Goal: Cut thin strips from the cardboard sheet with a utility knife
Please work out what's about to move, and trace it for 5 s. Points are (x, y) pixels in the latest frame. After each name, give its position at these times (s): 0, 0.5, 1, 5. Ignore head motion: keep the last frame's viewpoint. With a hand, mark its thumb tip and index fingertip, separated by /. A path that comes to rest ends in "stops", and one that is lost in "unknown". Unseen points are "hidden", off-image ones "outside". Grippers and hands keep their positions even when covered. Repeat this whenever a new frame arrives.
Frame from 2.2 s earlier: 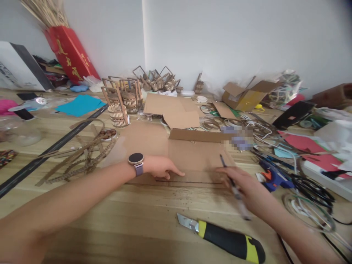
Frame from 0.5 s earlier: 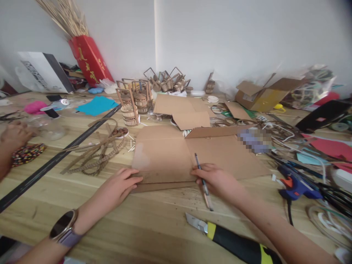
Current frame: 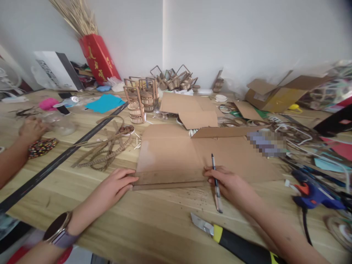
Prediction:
black and clear pen: (217, 183) (217, 184) (217, 185) (164, 187)
left hand: (131, 184)/(138, 180) (132, 184)/(138, 181) (131, 185)/(138, 183) (146, 182)/(168, 177)
right hand: (212, 177)/(204, 178) (213, 178)/(204, 180) (212, 178)/(204, 180) (151, 189)/(146, 189)

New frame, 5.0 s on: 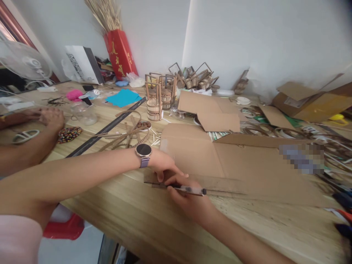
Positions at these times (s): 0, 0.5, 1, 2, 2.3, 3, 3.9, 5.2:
large flattened cardboard sheet: (228, 161) (228, 161) (228, 161) (228, 162) (222, 160) (206, 158) stops
clear plastic ruler: (194, 184) (193, 181) (192, 180) (178, 144) stops
black and clear pen: (186, 189) (268, 197) (231, 164) (202, 146) stops
yellow and black utility knife: hidden (260, 258) (260, 258) (262, 242) (264, 237) (266, 218) (256, 221) (223, 188)
left hand: (161, 180)/(183, 178) (160, 181)/(186, 178) (168, 184)/(186, 178) (193, 194)/(196, 175) (182, 179)/(188, 172) (170, 170)/(173, 166) (183, 166)/(182, 165) (209, 171)/(212, 159)
right hand: (170, 188)/(165, 187) (238, 191)/(236, 198) (237, 168)/(234, 155) (249, 235)/(232, 224) (251, 223)/(235, 218) (252, 188)/(245, 181) (248, 204)/(239, 189) (209, 187)/(211, 187)

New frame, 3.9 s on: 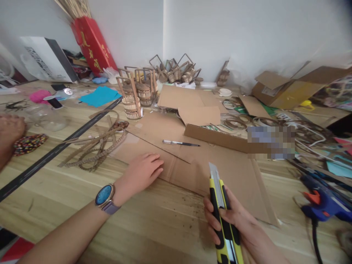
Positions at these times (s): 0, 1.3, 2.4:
yellow and black utility knife: (224, 221) (201, 185) hidden
left hand: (161, 167)/(162, 165) (189, 169)/(193, 155) (189, 169)/(192, 155)
right hand: (217, 204)/(212, 187) (188, 185)/(190, 185) unknown

